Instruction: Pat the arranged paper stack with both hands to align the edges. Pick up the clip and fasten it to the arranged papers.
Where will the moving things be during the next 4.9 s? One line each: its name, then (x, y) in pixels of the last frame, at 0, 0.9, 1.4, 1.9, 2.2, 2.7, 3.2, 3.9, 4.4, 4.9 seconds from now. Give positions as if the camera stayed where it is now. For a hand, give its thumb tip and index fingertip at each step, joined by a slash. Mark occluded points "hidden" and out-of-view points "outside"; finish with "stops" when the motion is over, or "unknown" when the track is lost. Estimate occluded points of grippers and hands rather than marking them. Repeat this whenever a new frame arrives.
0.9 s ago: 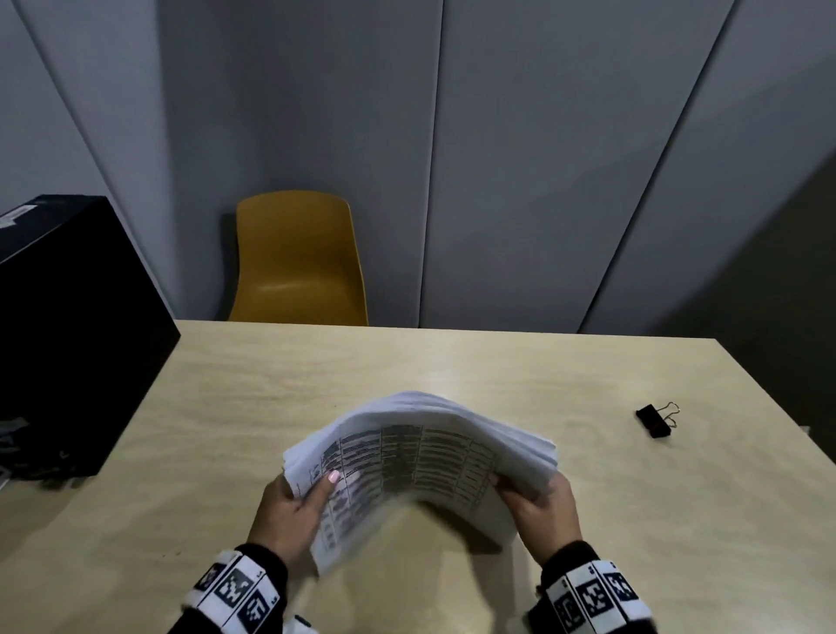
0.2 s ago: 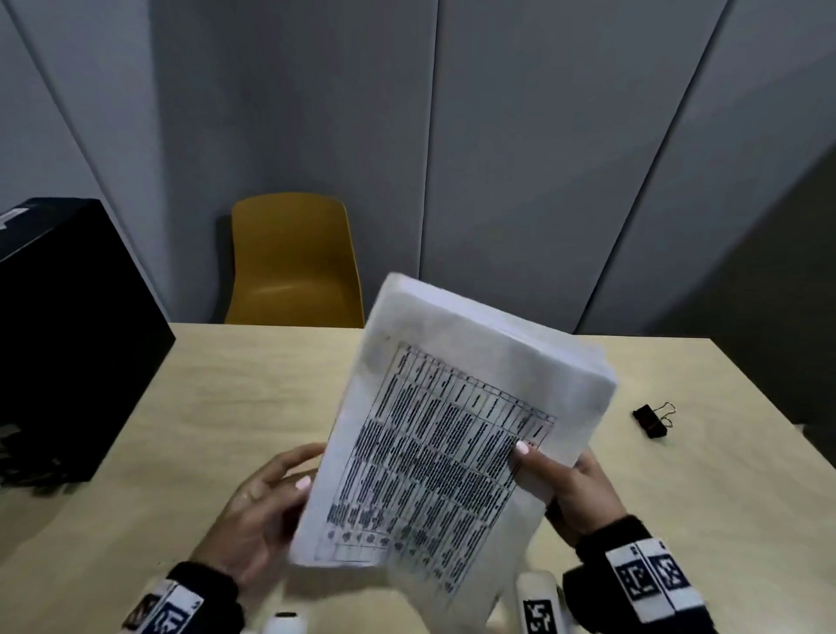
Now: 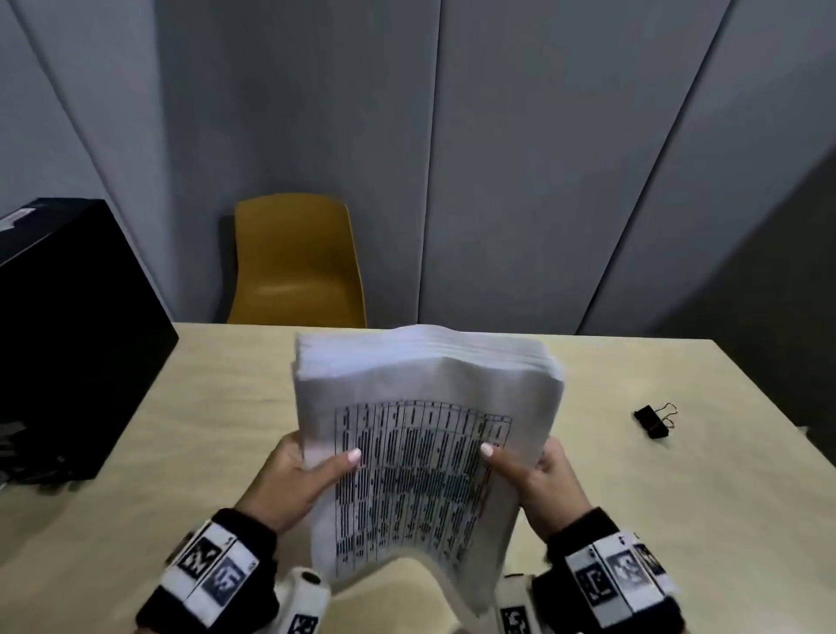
stack of printed white papers: (421, 457) (429, 450) (427, 446) (426, 449) (428, 449) (435, 457) (436, 465) (438, 532) (445, 550) (449, 547)
black binder clip: (653, 421) (653, 421) (653, 421) (653, 421) (653, 421) (653, 421) (653, 421) (653, 421) (671, 405) (640, 406)
left hand: (371, 457)/(366, 437) (348, 408)/(337, 350) (329, 402)/(352, 353) (342, 404)/(330, 342) (381, 426)/(379, 407) (383, 458)/(370, 414) (399, 466)/(377, 443) (396, 513)/(390, 494) (403, 544)/(400, 525) (408, 543)/(405, 522)
right hand: (480, 450)/(472, 445) (512, 423)/(555, 354) (518, 425)/(511, 366) (514, 418)/(557, 345) (481, 429)/(482, 416) (489, 449)/(499, 418) (483, 484)/(487, 471) (491, 541)/(501, 513) (643, 430)/(650, 413) (622, 426)/(625, 417)

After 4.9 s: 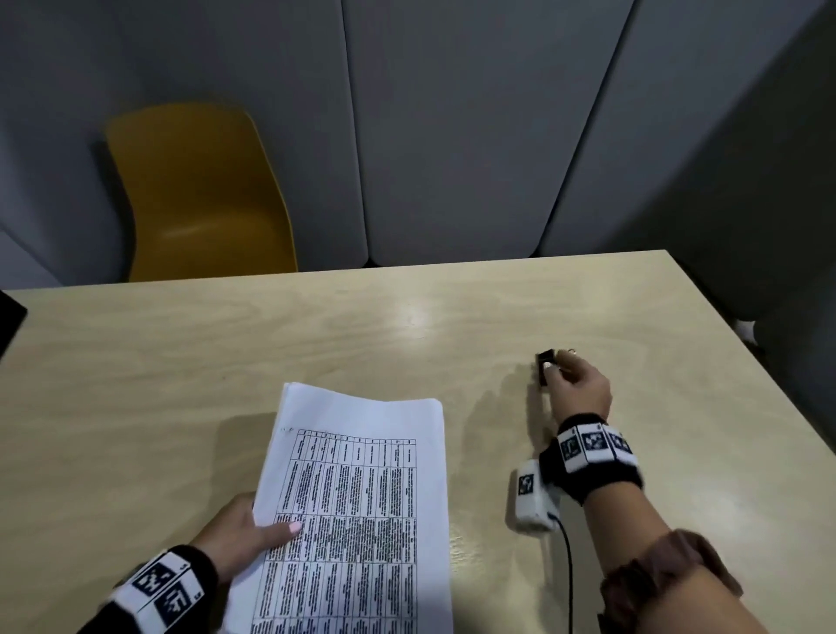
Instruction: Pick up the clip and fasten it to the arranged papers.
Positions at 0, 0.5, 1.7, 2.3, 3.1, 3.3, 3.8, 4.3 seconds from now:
stack of printed white papers: (353, 523) (334, 555) (332, 567) (327, 576) (313, 588) (304, 593) stops
black binder clip: (546, 365) (269, 606) (63, 627) outside outside outside outside (151, 579)
left hand: (302, 528)/(302, 503) (289, 546)/(284, 521) (274, 562)/(257, 571) (271, 568)/(252, 583) (272, 572)/(273, 556) (268, 574)/(266, 563) (277, 573)/(271, 545) (267, 598)/(271, 544)
right hand: (548, 368)/(553, 357) (361, 498)/(368, 505) (352, 427)/(340, 405) (352, 465)/(344, 421) (329, 511)/(325, 462) (339, 474)/(324, 443) (308, 503)/(331, 446) (340, 429)/(333, 425)

